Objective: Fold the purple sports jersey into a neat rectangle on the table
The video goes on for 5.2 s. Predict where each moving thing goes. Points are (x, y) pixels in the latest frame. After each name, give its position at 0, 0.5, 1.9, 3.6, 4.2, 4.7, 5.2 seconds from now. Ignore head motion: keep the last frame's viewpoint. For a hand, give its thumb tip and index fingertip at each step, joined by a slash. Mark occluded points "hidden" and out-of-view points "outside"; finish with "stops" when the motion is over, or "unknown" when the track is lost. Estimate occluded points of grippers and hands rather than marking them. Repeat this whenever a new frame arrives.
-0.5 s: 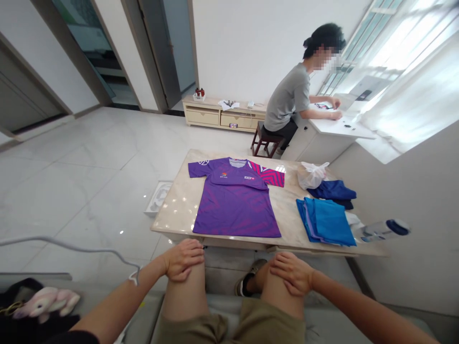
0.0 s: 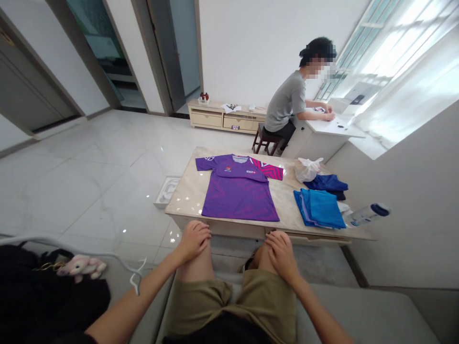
purple sports jersey: (240, 187) (240, 187) (240, 187) (239, 195) (242, 203) (240, 201) (233, 190)
left hand: (206, 242)/(212, 241) (210, 250)/(214, 250) (210, 250)/(214, 248) (226, 201)/(220, 199) (222, 192)/(219, 190) (229, 191)/(226, 189) (224, 192)/(220, 193)
right hand: (271, 248)/(263, 243) (258, 267)/(251, 264) (256, 294)/(247, 285) (258, 207)/(262, 211) (279, 180)/(284, 178) (281, 176)/(288, 174) (233, 184)/(234, 179)

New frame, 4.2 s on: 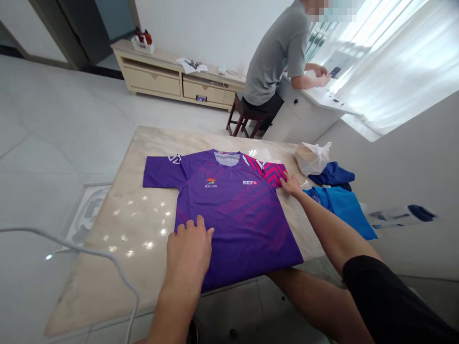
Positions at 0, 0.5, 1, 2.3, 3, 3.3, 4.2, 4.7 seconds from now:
left hand: (207, 228)/(198, 219) (221, 224)/(212, 215) (211, 228)/(202, 225) (256, 188)/(252, 178) (254, 184)/(251, 175) (242, 194)/(239, 190) (163, 176)/(153, 171) (222, 182)/(222, 172)
right hand: (281, 177)/(284, 172) (286, 171)/(290, 167) (228, 207)/(224, 192) (298, 245)/(285, 228) (292, 240)/(280, 224) (291, 245)/(279, 227) (266, 255)/(257, 236) (264, 265)/(254, 242)

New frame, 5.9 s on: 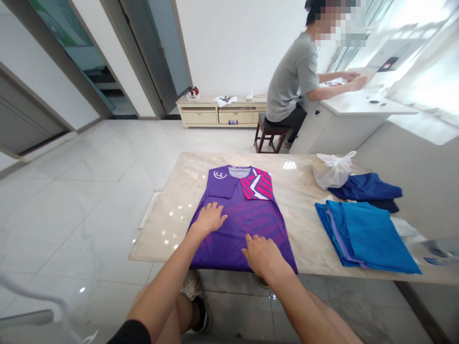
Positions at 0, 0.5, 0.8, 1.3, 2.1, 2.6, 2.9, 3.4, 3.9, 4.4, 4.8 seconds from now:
purple sports jersey: (240, 215) (240, 215) (240, 215) (239, 220) (237, 223) (236, 228) (237, 228) (234, 236) stops
left hand: (225, 215)/(222, 208) (213, 225)/(216, 214) (209, 223)/(212, 213) (210, 224)/(209, 224) (215, 223)/(213, 221) (213, 220)/(213, 215) (210, 222)/(209, 220) (206, 222)/(203, 227) unknown
right hand: (245, 249)/(246, 237) (266, 226)/(265, 221) (266, 224)/(265, 217) (266, 227)/(266, 222) (266, 226)/(268, 229) (267, 221)/(269, 226) (268, 225)/(271, 230) (272, 230)/(275, 237) (269, 209)/(274, 212) (265, 208)/(271, 208) (266, 206)/(275, 207)

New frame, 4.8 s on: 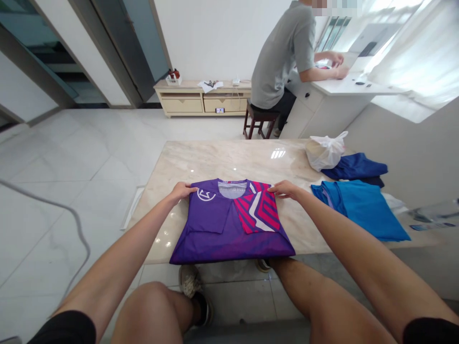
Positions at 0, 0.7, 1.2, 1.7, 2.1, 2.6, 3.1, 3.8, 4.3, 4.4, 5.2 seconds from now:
purple sports jersey: (232, 223) (230, 208) (230, 191) (230, 191) (230, 191) (227, 193) (225, 194) (227, 197) (245, 212) (241, 211) (228, 208)
left hand: (205, 190)/(197, 192) (195, 143)/(190, 145) (188, 184)/(190, 183) (183, 206)/(188, 204) (217, 218)/(219, 213) (221, 214)/(222, 214) (257, 218)/(256, 212) (272, 212)/(273, 212) (289, 236)/(290, 241) (279, 227)/(279, 234) (211, 217)/(212, 219)
right hand: (264, 192)/(272, 191) (263, 141)/(267, 140) (275, 182)/(273, 181) (282, 203)/(277, 200) (253, 215)/(251, 211) (264, 207)/(264, 208) (272, 206)/(277, 210) (276, 198)/(275, 206) (289, 189)/(289, 197) (284, 182)/(284, 191) (234, 169)/(235, 175)

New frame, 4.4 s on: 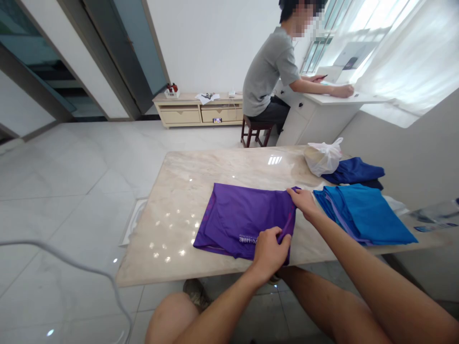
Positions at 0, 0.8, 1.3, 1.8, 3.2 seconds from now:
purple sports jersey: (247, 221) (233, 218) (232, 220) (230, 220) (226, 217)
left hand: (288, 236)/(289, 243) (217, 228)/(218, 230) (208, 235)/(208, 241) (203, 234)/(200, 242) (218, 242)/(219, 239)
right hand: (287, 189)/(288, 198) (237, 177)/(239, 184) (223, 179)/(229, 181) (215, 182)/(216, 188) (227, 251)/(228, 238)

